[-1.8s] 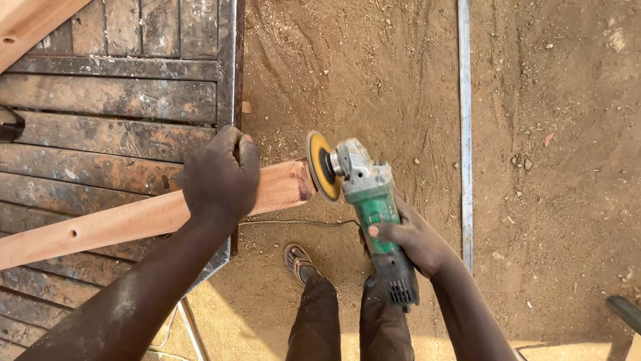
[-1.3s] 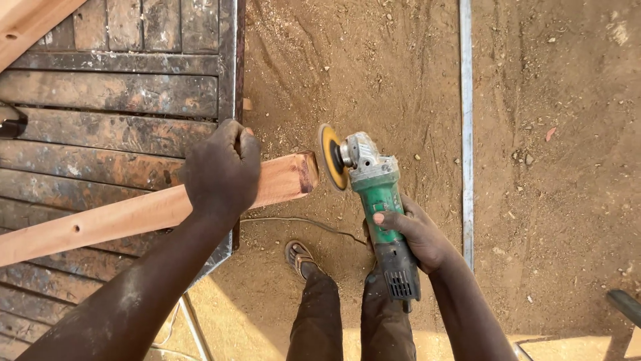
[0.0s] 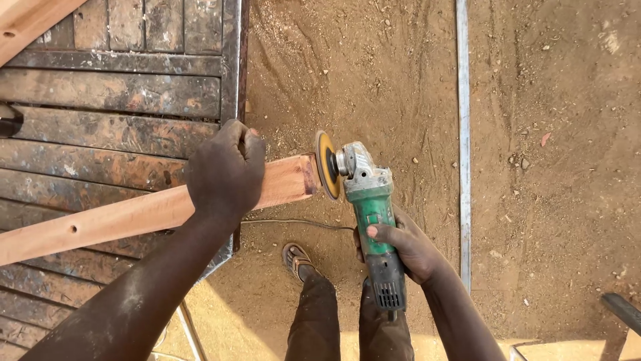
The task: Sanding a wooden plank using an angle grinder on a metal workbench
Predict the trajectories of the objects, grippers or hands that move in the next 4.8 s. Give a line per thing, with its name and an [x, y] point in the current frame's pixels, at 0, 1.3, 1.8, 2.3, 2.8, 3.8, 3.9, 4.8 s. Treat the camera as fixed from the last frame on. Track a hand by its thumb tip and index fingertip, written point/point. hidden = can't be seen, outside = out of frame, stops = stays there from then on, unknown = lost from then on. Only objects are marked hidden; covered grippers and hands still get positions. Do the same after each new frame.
green angle grinder: [373, 216] [322, 260] [300, 249] [299, 246] [296, 248] [392, 271] [389, 259] [394, 224]
long pale sanded plank: [150, 214] [137, 221] [119, 227] [128, 221] [111, 227] [96, 223] [99, 223] [98, 218]
left hand: [250, 134]/[248, 151] [245, 135]/[239, 156] [248, 135]/[240, 154] [251, 135]/[241, 156] [250, 133]/[242, 153] [194, 113]/[213, 117] [191, 113]/[212, 114] [198, 112]/[215, 115]
right hand: [369, 236]/[364, 224] [309, 278]/[306, 251] [278, 263]/[289, 244] [277, 255]/[292, 242] [275, 260]/[283, 242] [377, 313]/[408, 277] [372, 295]/[403, 262] [379, 247]/[400, 226]

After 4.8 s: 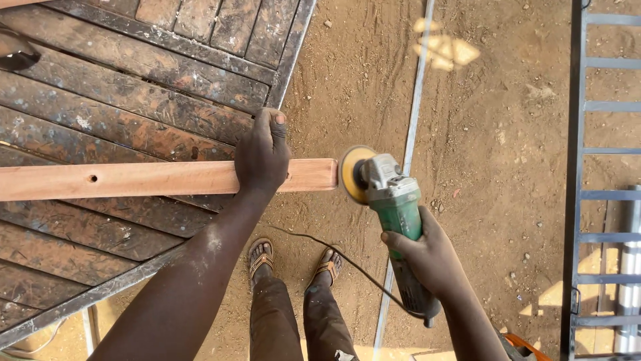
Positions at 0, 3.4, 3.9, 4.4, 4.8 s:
green angle grinder: [397, 223] hidden hidden [150, 181] outside
long pale sanded plank: [165, 178] outside outside outside outside
left hand: [277, 117]/[279, 121] outside outside outside outside

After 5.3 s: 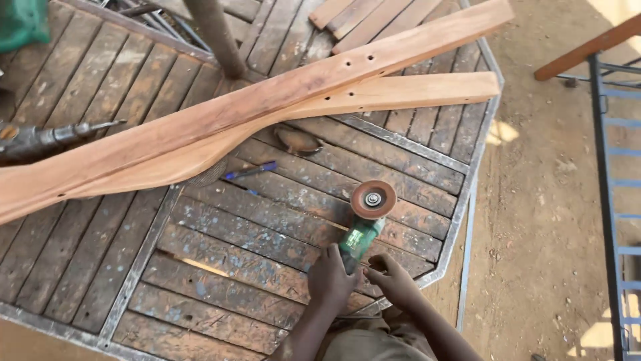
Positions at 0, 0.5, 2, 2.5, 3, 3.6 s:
green angle grinder: [361, 233] [357, 247] [350, 257] stops
left hand: [357, 272]/[337, 250] [336, 281]/[330, 249] [546, 213]/[543, 214] [595, 78]/[588, 80] outside outside
right hand: [366, 269]/[368, 265] [438, 314]/[441, 314] [615, 229]/[604, 227] unknown

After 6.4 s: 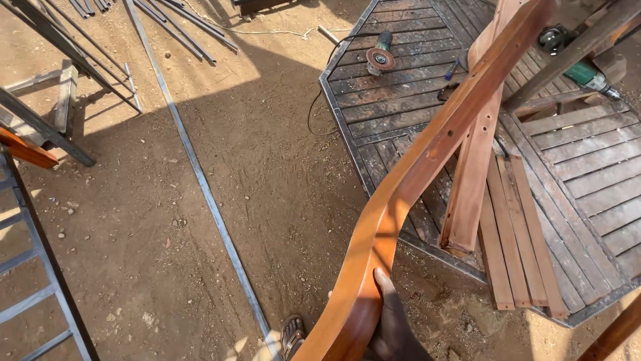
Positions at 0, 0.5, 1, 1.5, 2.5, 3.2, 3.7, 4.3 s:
curved varnished wooden plank: [389, 206] [384, 153] [424, 94] [442, 79] [439, 58] stops
right hand: [378, 269]/[345, 275] [395, 172]/[386, 177] [400, 145]/[393, 155] [382, 178]/[387, 165] outside outside/[531, 360] [626, 328]/[613, 322] outside/[622, 298]

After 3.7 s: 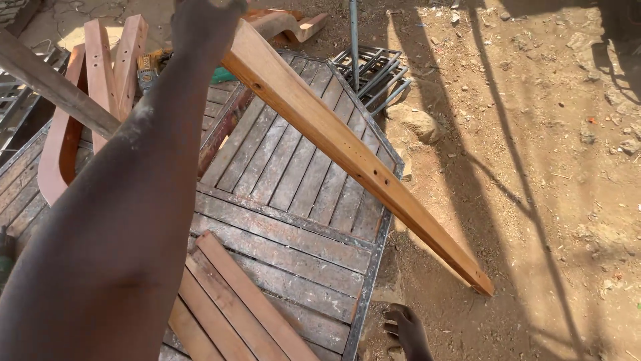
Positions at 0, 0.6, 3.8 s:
yellowish varnished wooden plank: [320, 330] [294, 292] [38, 358]
right hand: [394, 313]/[388, 309] [409, 284]/[377, 278] outside

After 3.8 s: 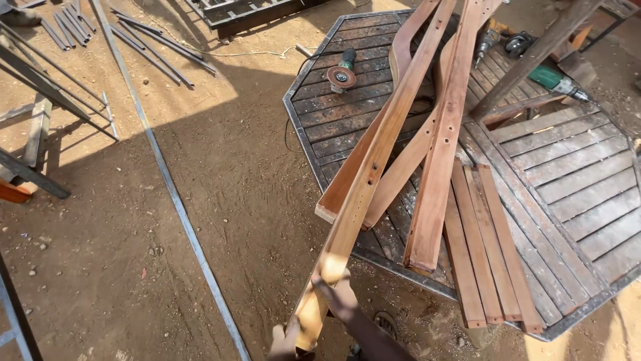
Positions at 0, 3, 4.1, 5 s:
yellowish varnished wooden plank: [386, 140] [413, 57] [407, 38] [392, 32]
left hand: [296, 315]/[295, 334] [260, 45]/[256, 50] [402, 27]/[425, 27] [387, 23]/[405, 20]
right hand: [348, 264]/[333, 261] [403, 54]/[417, 64] [387, 49]/[407, 58] [375, 36]/[393, 48]

